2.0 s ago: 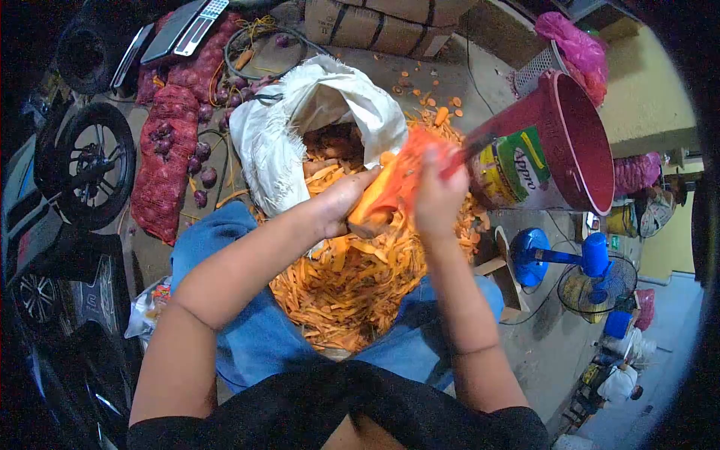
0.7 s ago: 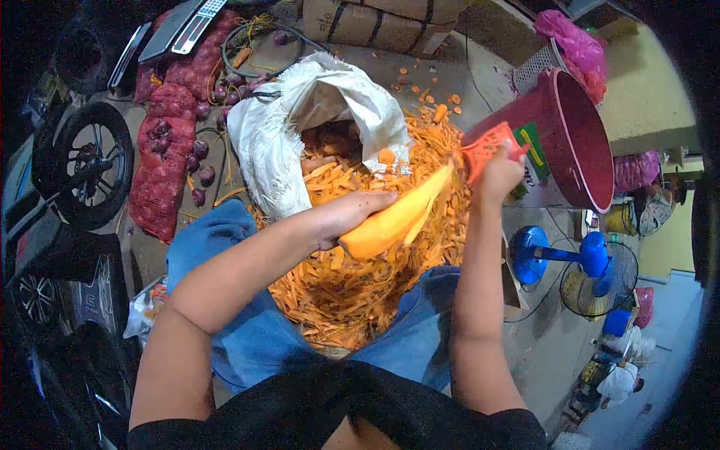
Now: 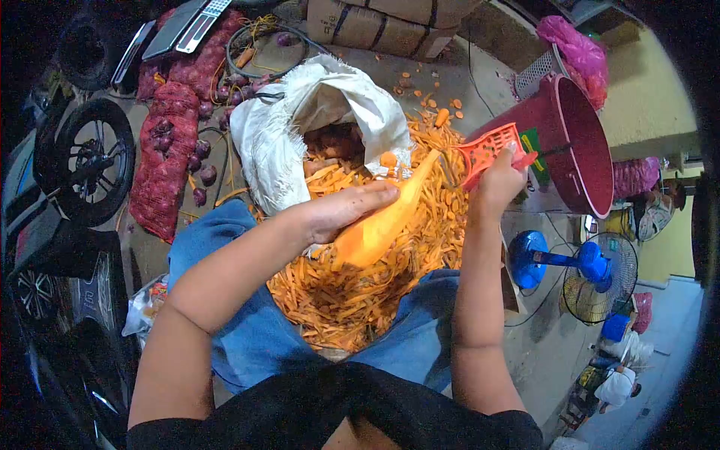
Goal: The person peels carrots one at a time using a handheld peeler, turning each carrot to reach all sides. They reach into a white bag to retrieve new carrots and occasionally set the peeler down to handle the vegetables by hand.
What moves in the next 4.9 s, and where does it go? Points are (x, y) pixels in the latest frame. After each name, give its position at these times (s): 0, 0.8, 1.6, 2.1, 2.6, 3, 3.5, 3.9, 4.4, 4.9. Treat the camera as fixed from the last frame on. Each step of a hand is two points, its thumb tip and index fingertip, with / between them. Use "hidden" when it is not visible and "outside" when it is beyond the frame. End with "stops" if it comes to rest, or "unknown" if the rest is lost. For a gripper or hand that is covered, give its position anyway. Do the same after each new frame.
orange plastic peeler: (488, 153) (418, 204) (388, 214) (402, 196) (413, 197) (406, 204) (410, 213) (397, 224) (398, 233) (559, 193)
red-handled knife: (536, 156) (417, 169) (403, 150) (431, 145) (423, 158) (412, 165) (416, 168) (417, 169) (417, 171) (594, 209)
large tapered carrot: (385, 219) (385, 177) (377, 165) (384, 180) (376, 158) (379, 156) (390, 177) (386, 187) (370, 209) (587, 138)
left hand: (394, 187)/(405, 200) (380, 198)/(375, 178) (383, 167)/(387, 147) (371, 193)/(381, 166) (383, 185)/(380, 159) (385, 188)/(386, 168) (388, 211)/(395, 180) (379, 216)/(395, 178) (365, 233)/(368, 202) (361, 178)/(356, 158)
right hand: (511, 145)/(503, 151) (424, 186)/(424, 177) (377, 177)/(374, 168) (408, 158)/(399, 158) (418, 165)/(418, 157) (410, 175)/(417, 173) (399, 182)/(401, 170) (389, 184)/(383, 181) (391, 194)/(388, 196) (592, 188)/(582, 174)

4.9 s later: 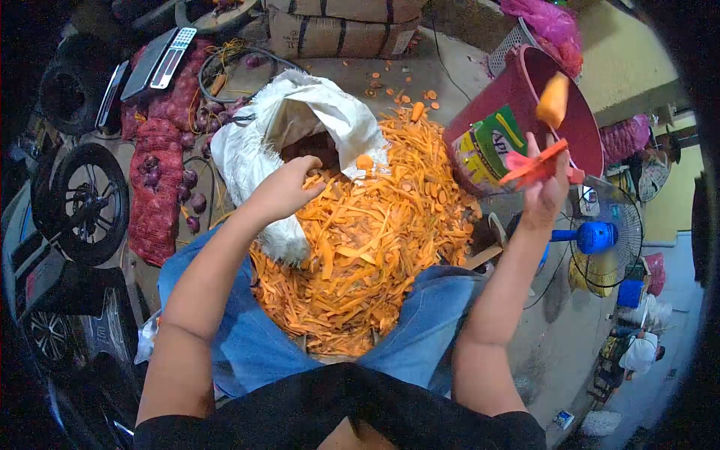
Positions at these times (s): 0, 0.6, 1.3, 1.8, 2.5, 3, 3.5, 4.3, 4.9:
orange plastic peeler: (533, 165) (437, 163) (427, 151) (426, 153) (422, 153) (414, 161) (394, 198) (349, 243) (350, 250)
red-handled knife: (575, 175) (473, 127) (454, 120) (449, 123) (444, 127) (440, 124) (424, 151) (346, 213) (349, 213)
forked carrot: hidden hidden hidden hidden hidden (309, 156) (291, 176) (306, 165) (315, 165)
left hand: (323, 185)/(317, 167) (301, 182)/(300, 182) (266, 163)/(258, 158) (263, 158)/(257, 161) (260, 177)/(256, 172) (308, 147)/(319, 154) (293, 156)/(308, 164) (304, 182)/(331, 147) (318, 186)/(339, 145)
right hand: (568, 152)/(555, 141) (450, 130)/(444, 134) (434, 121)/(429, 125) (432, 122)/(428, 128) (425, 126)/(422, 134) (419, 130)/(417, 143) (395, 167)/(396, 179) (342, 226)/(348, 230) (340, 226)/(348, 228)

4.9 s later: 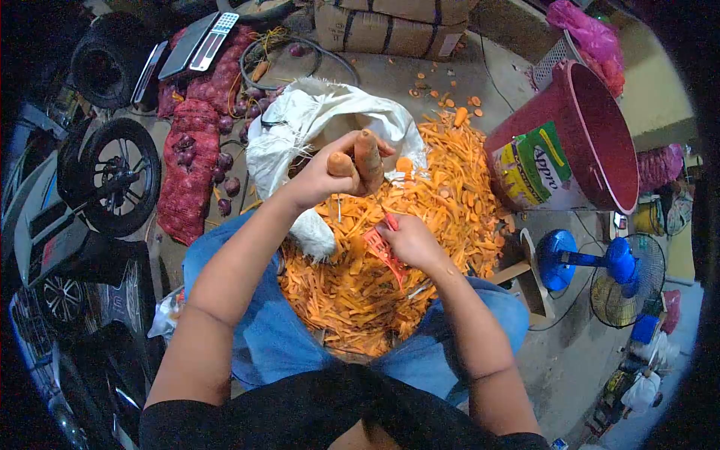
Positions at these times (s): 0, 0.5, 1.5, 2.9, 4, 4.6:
orange plastic peeler: (384, 254) (387, 247) (385, 253) (380, 259) (414, 208) (414, 188)
red-handled knife: (387, 217) (387, 211) (389, 212) hidden (437, 151) (434, 138)
forked carrot: (360, 166) (367, 186) (365, 165) (375, 173) hidden hidden
white woven sack: (331, 143) (331, 143) (331, 143) (331, 143) (328, 147) (328, 128)
left hand: (361, 189)/(386, 148) (375, 206)/(389, 166) (360, 186)/(382, 148) (385, 225)/(403, 201) (288, 156)/(288, 155) (307, 118)/(299, 119)
right hand: (377, 229)/(384, 232) (379, 227)/(387, 233) (376, 229)/(384, 231) (378, 201)/(368, 186) (417, 171)/(422, 189) (415, 154)/(419, 172)

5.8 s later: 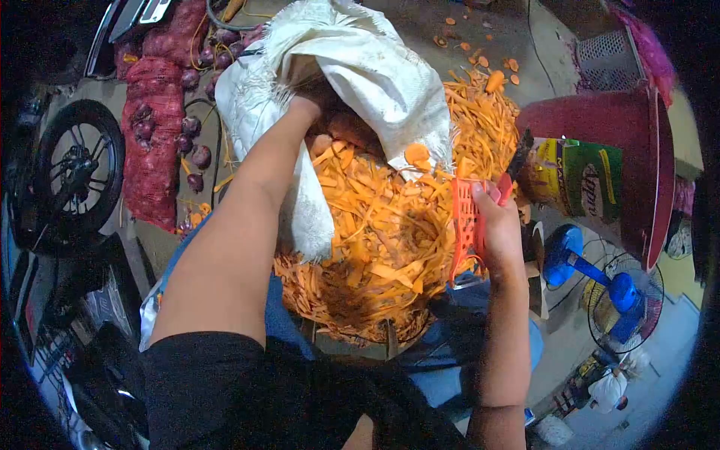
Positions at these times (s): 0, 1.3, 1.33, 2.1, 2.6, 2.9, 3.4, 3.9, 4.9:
orange plastic peeler: (466, 228) (514, 331) (515, 334) (490, 326) (575, 245) (516, 306) (571, 261) (540, 259) (575, 249)
red-handled knife: (514, 169) (586, 313) (585, 316) (570, 317) (601, 264) (588, 299) (606, 275) (579, 266) (608, 269)
long thick carrot: hidden (375, 417) (384, 415) (429, 308) (454, 371) (436, 301) (448, 348) (433, 334) (438, 358)
white woven sack: (333, 94) (327, 132) stops
left hand: (327, 90)/(325, 78) (334, 435)/(376, 392) (345, 430)/(387, 392) (420, 292)/(450, 301) (453, 354)/(461, 350) (426, 283)/(451, 290) (440, 338)/(452, 343) (429, 314)/(442, 325) (438, 344)/(452, 347)
right hand: (478, 181)/(471, 193) (561, 303)/(548, 307) (561, 305)/(548, 308) (554, 305)/(524, 312) (602, 249)/(590, 247) (563, 284)/(540, 283) (595, 254)/(586, 254) (571, 253)/(565, 249) (598, 249)/(588, 246)

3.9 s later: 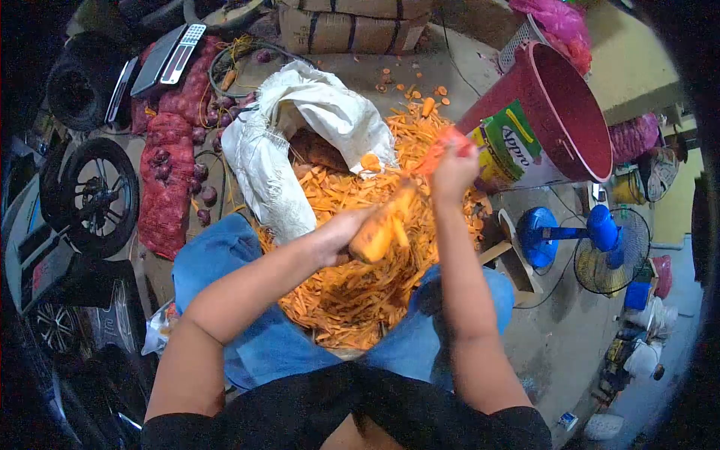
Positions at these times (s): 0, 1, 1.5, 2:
orange plastic peeler: (439, 154) (486, 160) (392, 185) (390, 187)
red-handled knife: (470, 147) (522, 162) (435, 157) (438, 159)
long thick carrot: (384, 224) (387, 228) (368, 217) (376, 222)
left hand: (372, 202)/(389, 218) (377, 205)/(395, 219) (375, 190)/(395, 203) (375, 189)/(396, 204)
right hand: (455, 139)/(453, 143) (503, 151)/(494, 153) (415, 157)/(412, 159) (416, 153)/(411, 157)

